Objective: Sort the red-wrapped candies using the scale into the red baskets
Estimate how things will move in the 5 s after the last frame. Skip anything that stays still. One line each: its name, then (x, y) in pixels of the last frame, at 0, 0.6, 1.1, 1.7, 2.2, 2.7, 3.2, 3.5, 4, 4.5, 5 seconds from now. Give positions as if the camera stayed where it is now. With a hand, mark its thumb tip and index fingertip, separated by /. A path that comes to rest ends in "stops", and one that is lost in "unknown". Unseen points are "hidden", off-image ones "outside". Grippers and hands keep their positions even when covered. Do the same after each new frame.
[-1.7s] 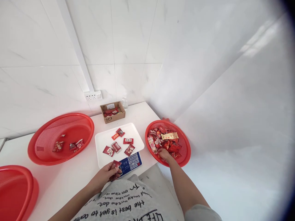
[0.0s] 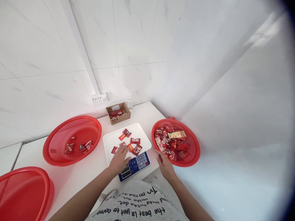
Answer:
dark red candy with grey patch: (127, 133) (127, 133) (127, 133) (127, 133) (126, 135) (126, 136) (126, 136) (127, 137) (122, 136) stops
left hand: (130, 157)/(130, 149) (134, 160)/(131, 147) (138, 151)/(138, 142) (133, 145)/(132, 136) (127, 144)/(128, 137) (119, 143)/(124, 134) (120, 142)/(130, 133) (119, 142)/(128, 136) (117, 141)/(122, 131) (120, 140)/(123, 133) (123, 141)/(122, 135)
right hand: (156, 157)/(154, 152) (169, 158)/(168, 153) stops

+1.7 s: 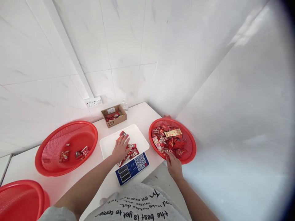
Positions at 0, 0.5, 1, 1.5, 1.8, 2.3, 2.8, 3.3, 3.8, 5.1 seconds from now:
dark red candy with grey patch: (124, 134) (123, 138) (123, 138) (124, 139) (124, 140) (119, 139) stops
dark red square candy: (121, 163) (121, 163) (121, 163) (121, 163) (121, 163) (121, 163) (121, 163) (121, 163) hidden (110, 154)
left hand: (131, 147)/(130, 139) (125, 147)/(125, 139) (116, 147)/(121, 136) (117, 146)/(127, 135) (117, 146)/(126, 138) (114, 145)/(119, 134) (118, 144)/(120, 135) (120, 144)/(119, 138) (124, 162)/(126, 155) (111, 155)/(113, 149)

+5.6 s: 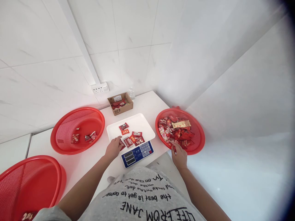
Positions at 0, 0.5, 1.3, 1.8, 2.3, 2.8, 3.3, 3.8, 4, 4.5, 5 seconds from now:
small orange candy: (133, 139) (133, 139) (133, 139) (131, 137) (129, 135) (117, 129) (125, 139) (135, 153) (141, 158) (150, 153) (177, 144)
plain red candy packet: (174, 149) (174, 149) (174, 149) (174, 149) (173, 149) (174, 149) (174, 149) (164, 147) (147, 152) (156, 149) hidden
left hand: (121, 144)/(122, 137) (120, 143)/(121, 137) (129, 146)/(129, 140) (133, 142)/(135, 136) (130, 135)/(130, 134) (122, 130)/(119, 128) (128, 128)/(125, 123) (138, 158)/(135, 145) (144, 163)/(140, 147) (141, 157)/(139, 147) (122, 144)/(118, 141)
right hand: (173, 148)/(172, 143) (173, 148)/(172, 143) (173, 148)/(172, 143) (173, 148)/(172, 143) (173, 148)/(172, 143) (173, 148)/(172, 143) (173, 148)/(171, 143) (158, 145)/(158, 147) (142, 154)/(139, 151) (150, 149)/(149, 149) (173, 142)/(175, 142)

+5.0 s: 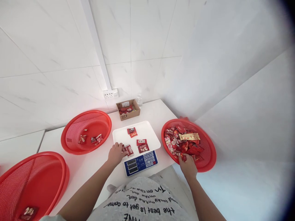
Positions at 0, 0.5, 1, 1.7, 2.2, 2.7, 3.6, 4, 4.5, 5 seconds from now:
small red mesh basket: (87, 132) (87, 132) (87, 132) (87, 132) (88, 144) (88, 143) (90, 145) (90, 145) (87, 144) (88, 142)
left hand: (127, 150)/(123, 146) (130, 149)/(127, 144) (124, 149)/(123, 147) (108, 148)/(107, 142) (72, 160)/(60, 156) (79, 155)/(73, 148) (95, 139)/(93, 136) (92, 142)/(90, 137) (96, 137)/(94, 136) (135, 137)/(137, 130)
right hand: (180, 155)/(182, 155) (179, 155)/(180, 155) (181, 153)/(183, 153) (171, 151)/(173, 151) (177, 156)/(179, 155) (177, 155)/(179, 155) (178, 156)/(180, 155) (178, 155)/(182, 154) (177, 154)/(180, 153) (177, 156)/(177, 154)

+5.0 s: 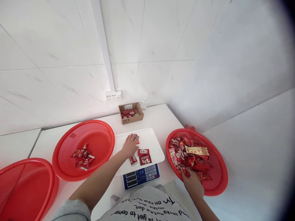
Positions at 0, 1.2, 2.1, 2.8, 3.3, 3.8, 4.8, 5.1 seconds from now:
small orange-red candy: (138, 142) hidden (127, 136) (127, 136) (127, 136) (127, 136) (127, 136) (133, 139)
red candy with white label: (143, 152) (143, 152) (143, 152) (152, 156) (151, 158) (154, 156) stops
red candy with white lettering: (145, 160) (145, 160) (145, 160) hidden hidden (147, 155) stops
narrow red candy with white lettering: (133, 160) (133, 160) (133, 160) (133, 160) (133, 160) (133, 160) (130, 152) hidden
left hand: (137, 147)/(139, 138) (127, 137)/(130, 134) (145, 156)/(148, 151) (151, 161)/(152, 157) (149, 164)/(151, 157) (146, 157)/(150, 151) (131, 155)/(130, 148) (138, 145)/(133, 134)

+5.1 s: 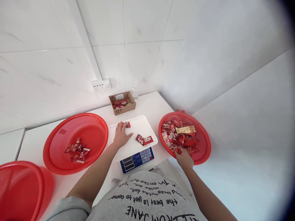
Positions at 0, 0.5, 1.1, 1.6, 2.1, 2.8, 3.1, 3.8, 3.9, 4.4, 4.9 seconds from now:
dark red candy with grey patch: (128, 125) (143, 130) (134, 132) (127, 133) (125, 138) (127, 136) (130, 132) stops
small orange-red candy: (126, 127) (135, 130) (127, 130) (119, 131) (118, 134) hidden hidden hidden hidden (122, 131) (120, 129)
red candy with white label: (148, 140) (150, 139) (134, 134) (135, 137) (133, 140) (134, 140) (137, 139) (135, 139) (135, 139) (134, 141) (133, 136)
left hand: (132, 133)/(126, 123) (151, 142)/(147, 131) (133, 138)/(133, 132) (132, 141)/(133, 135) (128, 149)/(131, 139) (131, 140)/(124, 130) (135, 137)/(128, 128) (132, 134)/(126, 127) (130, 134)/(126, 129) (130, 143)/(126, 131) (136, 138)/(134, 130)

